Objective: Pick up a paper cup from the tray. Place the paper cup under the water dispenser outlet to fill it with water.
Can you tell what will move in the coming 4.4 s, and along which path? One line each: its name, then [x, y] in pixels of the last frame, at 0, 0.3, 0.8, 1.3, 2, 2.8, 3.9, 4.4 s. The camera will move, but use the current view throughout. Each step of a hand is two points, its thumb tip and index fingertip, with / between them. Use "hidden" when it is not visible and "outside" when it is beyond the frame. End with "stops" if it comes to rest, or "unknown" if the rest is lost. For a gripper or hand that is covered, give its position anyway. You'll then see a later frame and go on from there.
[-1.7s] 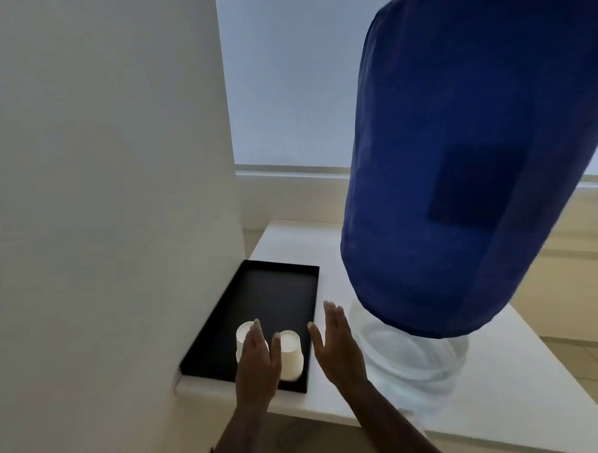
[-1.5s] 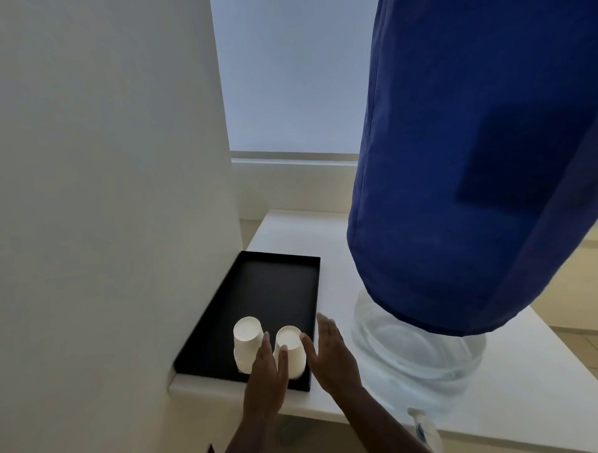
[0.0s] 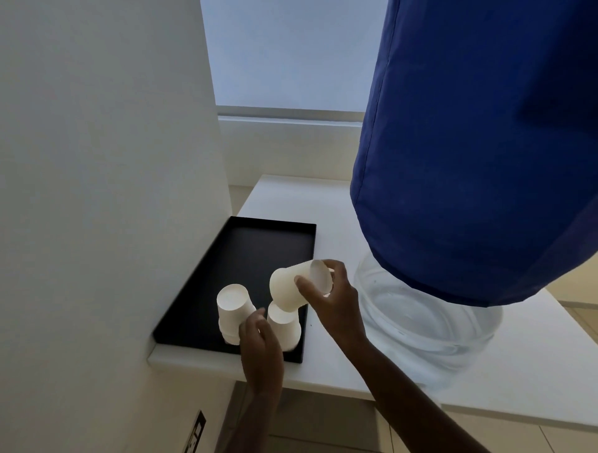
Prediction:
white paper cup: [299, 285] [329, 318] [388, 431] [449, 443] [437, 425] [440, 430] stops
white dispenser tap lever: [435, 411] [435, 411] [435, 411] [433, 405] [431, 399] [435, 403] stops
left hand: [263, 320]/[264, 308] [307, 309]/[305, 301] [409, 400]/[399, 411] [451, 429]/[435, 389] [436, 383]/[425, 388] [431, 383]/[428, 385] [435, 389]/[443, 396] [432, 386]/[430, 384]
right hand: [299, 279]/[321, 260] [329, 317]/[346, 303] [368, 438]/[379, 398] [415, 442]/[438, 427] [411, 435]/[435, 409] [409, 439]/[437, 412] [407, 438]/[437, 415] [404, 438]/[435, 415]

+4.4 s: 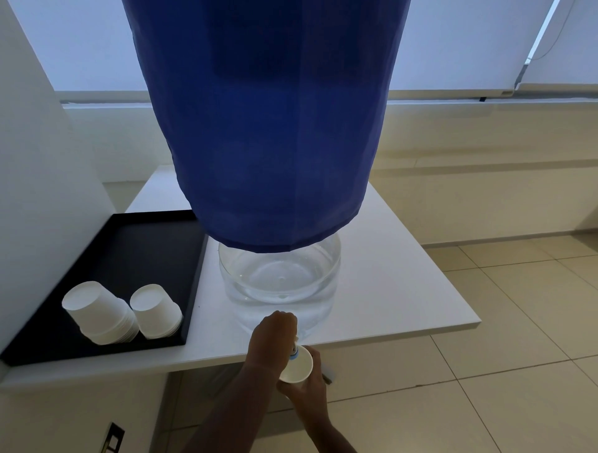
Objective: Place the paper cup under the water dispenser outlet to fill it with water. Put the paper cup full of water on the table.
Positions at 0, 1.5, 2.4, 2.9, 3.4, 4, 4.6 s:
white paper cup: [295, 368] [294, 371] [334, 386] [397, 309] [387, 294] stops
left hand: [287, 331]/[289, 330] [292, 329]/[290, 329] [300, 389]/[303, 381] [338, 371]/[349, 362] [347, 384]/[347, 354] [355, 391]/[344, 348] [374, 344]/[347, 355]
right hand: [272, 382]/[293, 354] [267, 382]/[289, 353] [320, 408]/[335, 368] [376, 322]/[399, 295] [368, 302]/[390, 282] [378, 320]/[397, 291] [402, 326]/[405, 302]

